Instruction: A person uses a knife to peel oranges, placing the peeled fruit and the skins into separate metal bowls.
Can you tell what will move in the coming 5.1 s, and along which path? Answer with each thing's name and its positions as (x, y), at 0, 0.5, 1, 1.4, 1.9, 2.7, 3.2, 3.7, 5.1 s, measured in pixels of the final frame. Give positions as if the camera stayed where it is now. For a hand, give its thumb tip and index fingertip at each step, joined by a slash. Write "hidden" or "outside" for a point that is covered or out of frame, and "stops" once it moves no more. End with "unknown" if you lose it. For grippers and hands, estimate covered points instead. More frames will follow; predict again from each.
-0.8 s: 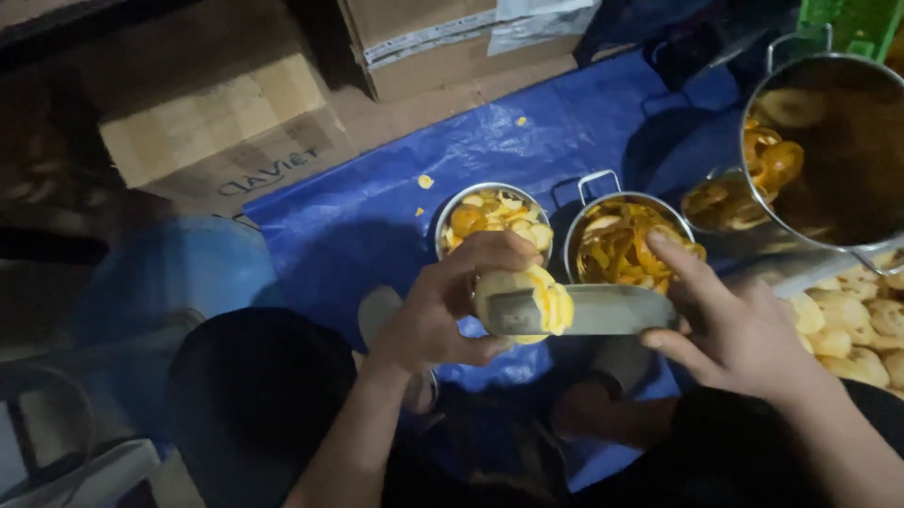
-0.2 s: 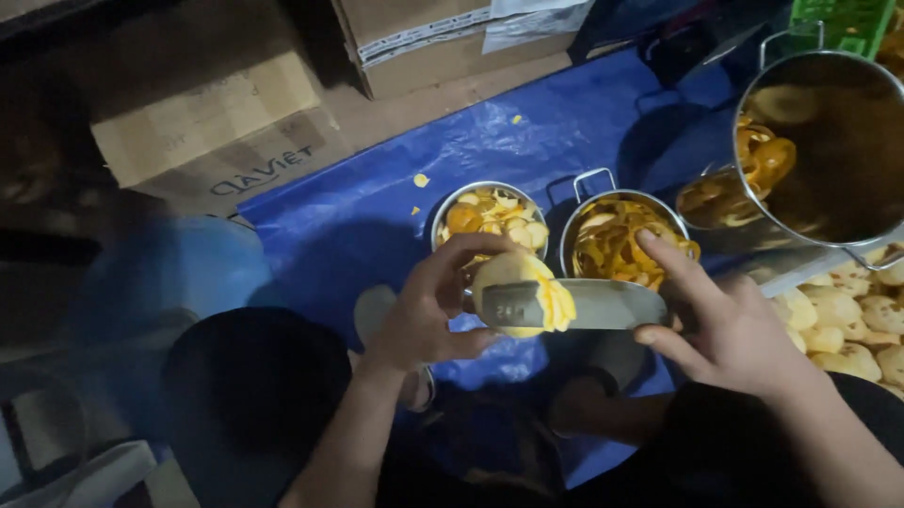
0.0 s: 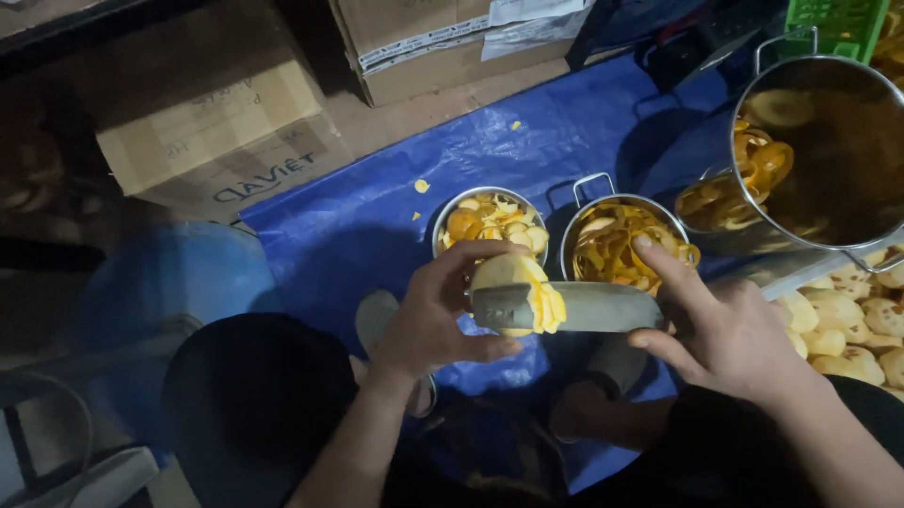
kitchen knife: (582, 308) (580, 308) (598, 279) (503, 279) (535, 258) (552, 306) (540, 293) (534, 252) hidden
peeled orange: (507, 289) (489, 293) (462, 267) (394, 249) (447, 235) (474, 253) (475, 257) (412, 240) (824, 336)
left hand: (519, 351)/(513, 256) (512, 341)/(504, 254) (484, 305)/(434, 232) (386, 249)/(387, 227) (428, 251)/(412, 206) (488, 291)/(454, 224) (488, 296)/(458, 234) (437, 260)/(386, 222) (846, 364)/(822, 308)
right hand: (634, 339)/(648, 243) (628, 340)/(635, 249) (634, 310)/(634, 238) (507, 309)/(521, 310) (551, 320)/(566, 310) (606, 374)/(632, 358) (592, 353)/(612, 340) (575, 312)/(581, 303) (608, 368)/(619, 350)

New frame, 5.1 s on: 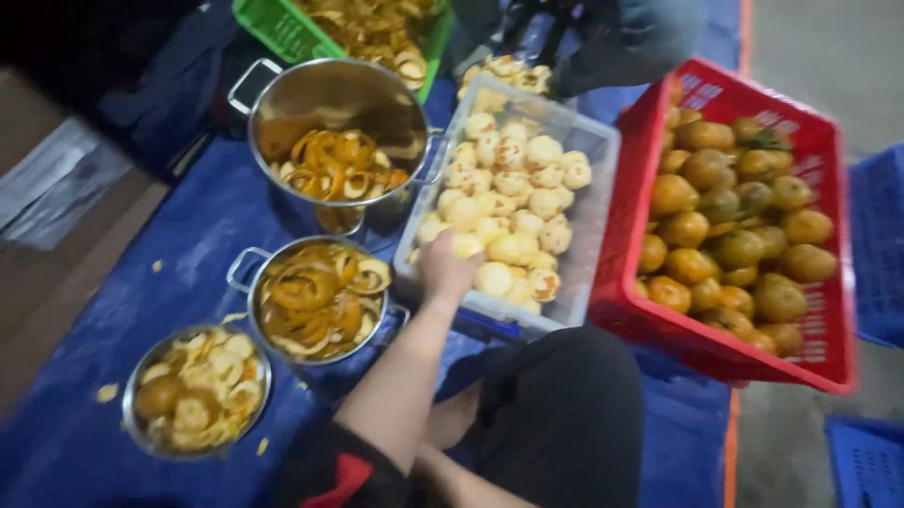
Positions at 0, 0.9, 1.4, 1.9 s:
left hand: (486, 255)/(452, 229) (208, 407)/(205, 396) (308, 296)/(332, 260) (310, 307)/(330, 277)
right hand: (355, 411)/(360, 385) (317, 424)/(310, 396) (330, 444)/(320, 415) (333, 443)/(318, 416)

